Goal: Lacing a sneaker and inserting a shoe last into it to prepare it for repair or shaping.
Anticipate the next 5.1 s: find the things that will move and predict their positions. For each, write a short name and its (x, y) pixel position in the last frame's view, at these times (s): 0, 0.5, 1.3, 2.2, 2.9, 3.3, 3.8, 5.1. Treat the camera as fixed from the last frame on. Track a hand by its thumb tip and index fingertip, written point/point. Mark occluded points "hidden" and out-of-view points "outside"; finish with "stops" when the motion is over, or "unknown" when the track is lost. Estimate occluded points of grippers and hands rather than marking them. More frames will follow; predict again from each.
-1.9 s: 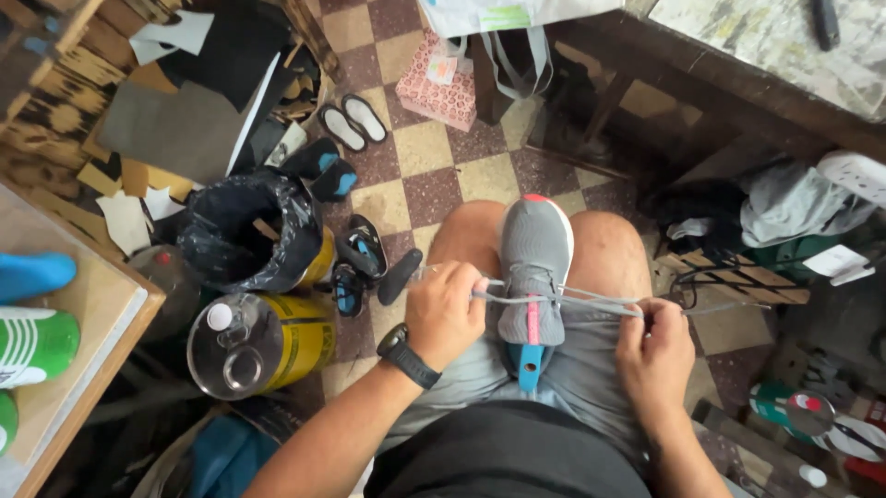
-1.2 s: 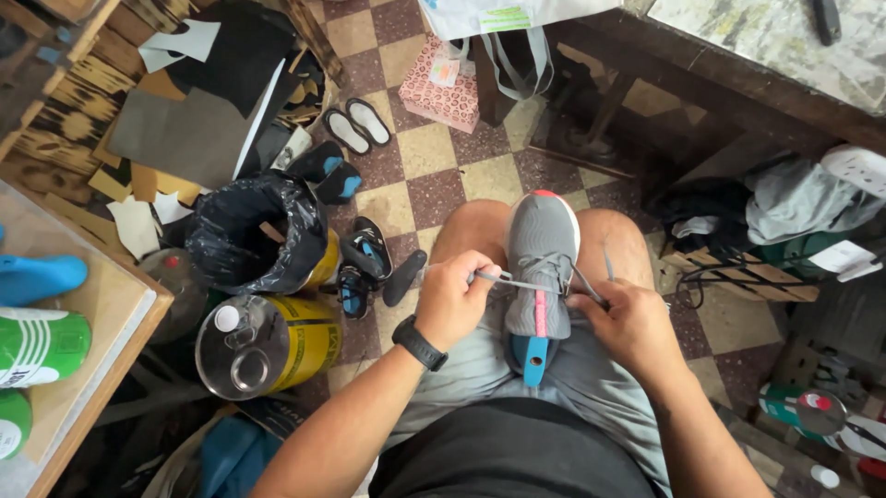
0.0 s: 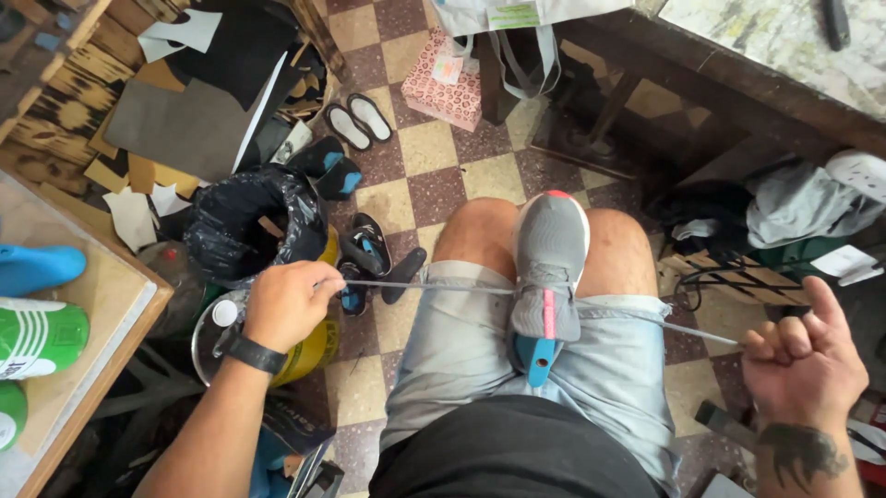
gray sneaker with pink accents: (548, 273) (547, 267) (543, 361) (543, 271) (547, 262) (550, 262) (548, 259) (543, 273)
gray shoelace: (523, 289) (512, 284) (749, 251) (536, 281) (547, 275) (550, 274) (548, 273) (536, 280)
left hand: (336, 275)/(337, 284) (342, 204)/(363, 191) (778, 387)/(801, 245) (422, 119)/(434, 112) (539, 298)/(540, 291) (543, 295)/(547, 285) (529, 289)/(530, 284) (507, 252)/(514, 243)
right hand: (807, 319)/(814, 280) (862, 276)/(857, 255) (705, 138)/(717, 56) outside (566, 294)/(562, 285) (562, 293)/(560, 284) (561, 286)/(569, 257) (568, 286)/(574, 272)

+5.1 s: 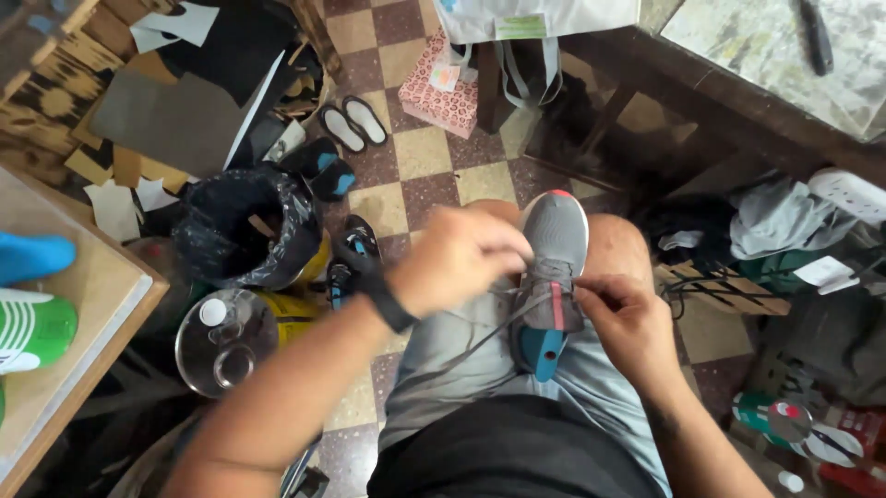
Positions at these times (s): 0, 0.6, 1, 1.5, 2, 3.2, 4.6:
gray sneaker with pink accents: (552, 274) (558, 265) (557, 264) (558, 270) (548, 268) (571, 243) (573, 253)
gray shoelace: (545, 281) (555, 276) (558, 272) (558, 287) (545, 291) (586, 289) (583, 279)
left hand: (521, 252)/(529, 243) (543, 283)/(541, 287) (546, 290)/(561, 288) (504, 316)/(494, 292) (458, 300)/(455, 306) (569, 312)/(561, 297) (558, 300)/(562, 294)
right hand: (572, 288)/(579, 275) (560, 292)/(561, 280) (567, 296)/(561, 288) (758, 286)/(749, 286) (822, 332)/(833, 317) (575, 341)/(572, 304) (572, 300)/(572, 304)

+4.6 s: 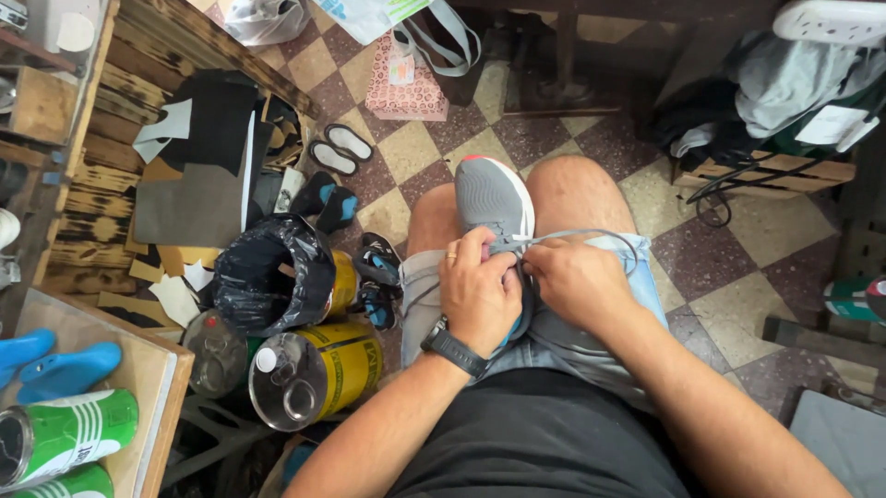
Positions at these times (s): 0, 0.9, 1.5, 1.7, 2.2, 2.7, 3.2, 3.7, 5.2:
gray sneaker with pink accents: (496, 224) (462, 247) (401, 279) (471, 241) (484, 237) (495, 225) (490, 224) (486, 224) (464, 249)
gray shoelace: (540, 239) (461, 265) (393, 301) (352, 288) (461, 268) (482, 253) (476, 251) (444, 253) (459, 260)
left hand: (510, 272)/(511, 266) (423, 447)/(437, 421) (282, 334)/(297, 322) (262, 316)/(271, 275) (448, 284)/(460, 286) (476, 272)/(475, 245) (477, 271)/(478, 248) (480, 293)/(460, 234) (431, 264)/(434, 256)
right hand: (534, 265)/(538, 268) (491, 438)/(489, 447) (535, 344)/(528, 303) (467, 309)/(475, 297) (503, 300)/(492, 275) (502, 280)/(489, 266) (493, 278)/(480, 265) (489, 276)/(476, 260) (811, 335)/(745, 253)

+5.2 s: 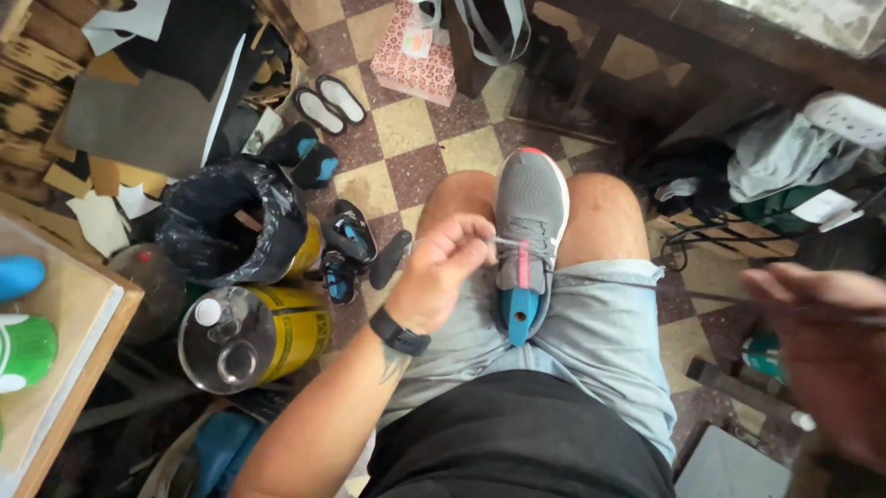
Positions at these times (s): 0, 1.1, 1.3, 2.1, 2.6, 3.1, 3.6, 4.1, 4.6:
gray sneaker with pink accents: (529, 232) (535, 222) (536, 220) (538, 223) (545, 221) (538, 226) stops
gray shoelace: (526, 243) (533, 236) (536, 235) (538, 234) (552, 247) (536, 240) (537, 236) (532, 231) (533, 249)
left hand: (486, 241)/(491, 233) (522, 255)/(522, 236) (529, 253)/(527, 234) (519, 258)/(515, 225) (546, 275)/(549, 274) (525, 269)/(521, 263) (529, 270)/(528, 266) (422, 286)/(423, 292) (527, 291)/(517, 272)
right hand: outside/(824, 296) (537, 272)/(535, 255) (530, 270)/(529, 253) (548, 268)/(550, 262) (804, 274)/(800, 262) (558, 273)/(554, 263) (549, 275)/(543, 257) (523, 298)/(520, 245) (527, 285)/(525, 276)

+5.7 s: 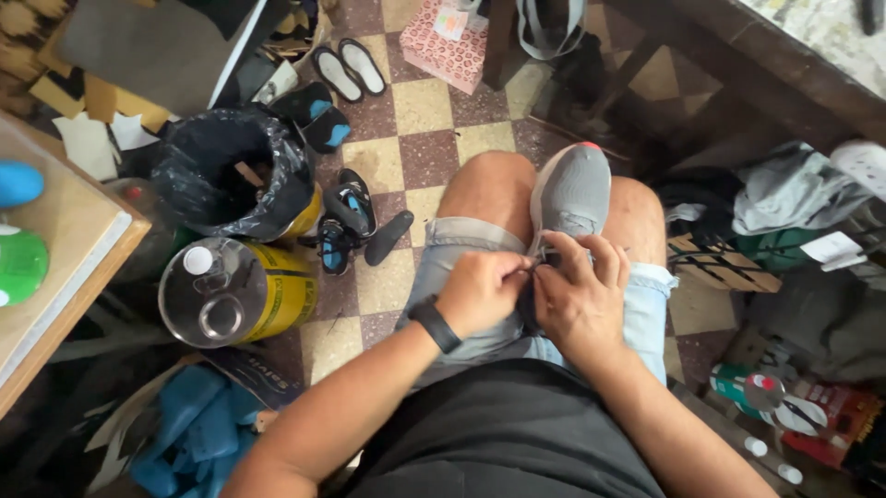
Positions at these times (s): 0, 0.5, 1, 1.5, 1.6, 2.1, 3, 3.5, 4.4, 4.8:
gray sneaker with pink accents: (572, 216) (569, 231) (582, 229) (585, 229) (607, 208) (578, 205) (569, 215) (569, 214) (564, 228) (564, 232)
gray shoelace: (565, 234) (567, 245) (572, 247) (591, 264) (631, 272) (594, 270) (572, 233) (565, 222) (559, 241) (558, 244)
left hand: (527, 270)/(534, 267) (450, 232)/(449, 231) (415, 195)/(417, 193) (540, 238)/(552, 200) (639, 289)/(665, 246) (611, 266)/(608, 257) (586, 286)/(568, 284) (586, 280)/(571, 277) (495, 260)/(485, 264) (490, 255)/(491, 253)
right hand: (537, 275)/(541, 278) (598, 283)/(601, 276) (617, 294)/(624, 279) (665, 304)/(660, 297) (651, 286)/(656, 278) (569, 283)/(572, 274) (582, 280)/(583, 264) (581, 283)/(581, 259) (645, 247)/(645, 251) (644, 267)/(650, 259)

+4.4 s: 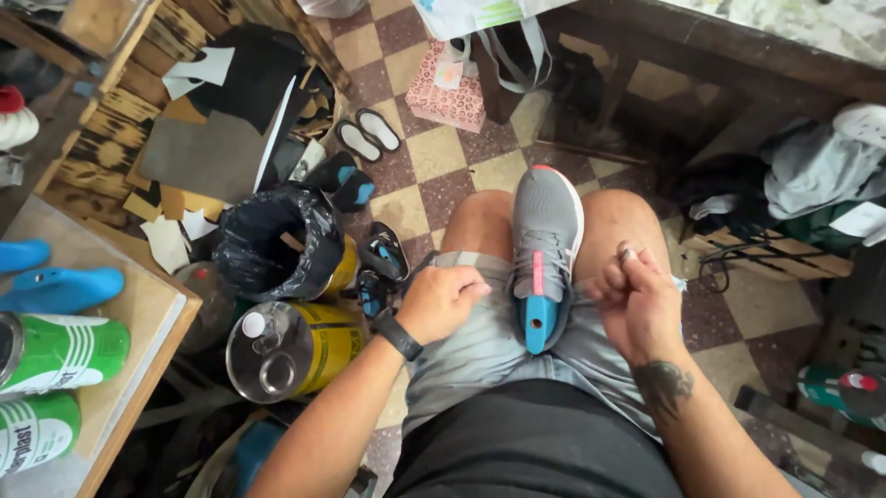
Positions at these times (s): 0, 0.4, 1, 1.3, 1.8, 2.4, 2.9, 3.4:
gray sneaker with pink accents: (545, 246) (546, 250) (547, 251) (555, 254) (545, 256) (534, 226) (542, 225) (539, 246)
gray shoelace: (543, 260) (542, 263) (547, 264) (551, 268) (542, 270) (563, 270) (559, 274) (542, 263)
left hand: (486, 287)/(479, 293) (480, 284)/(481, 281) (526, 290)/(530, 280) (517, 287)/(531, 267) (465, 298)/(446, 305) (577, 283)/(581, 277) (557, 269)/(570, 265) (524, 264)/(507, 269)
right hand: (629, 251)/(629, 255) (632, 271)/(636, 262) (568, 292)/(564, 284) (580, 296)/(572, 298) (656, 264)/(639, 241) (573, 270)/(577, 225) (576, 288)/(578, 300) (611, 273)/(610, 276)

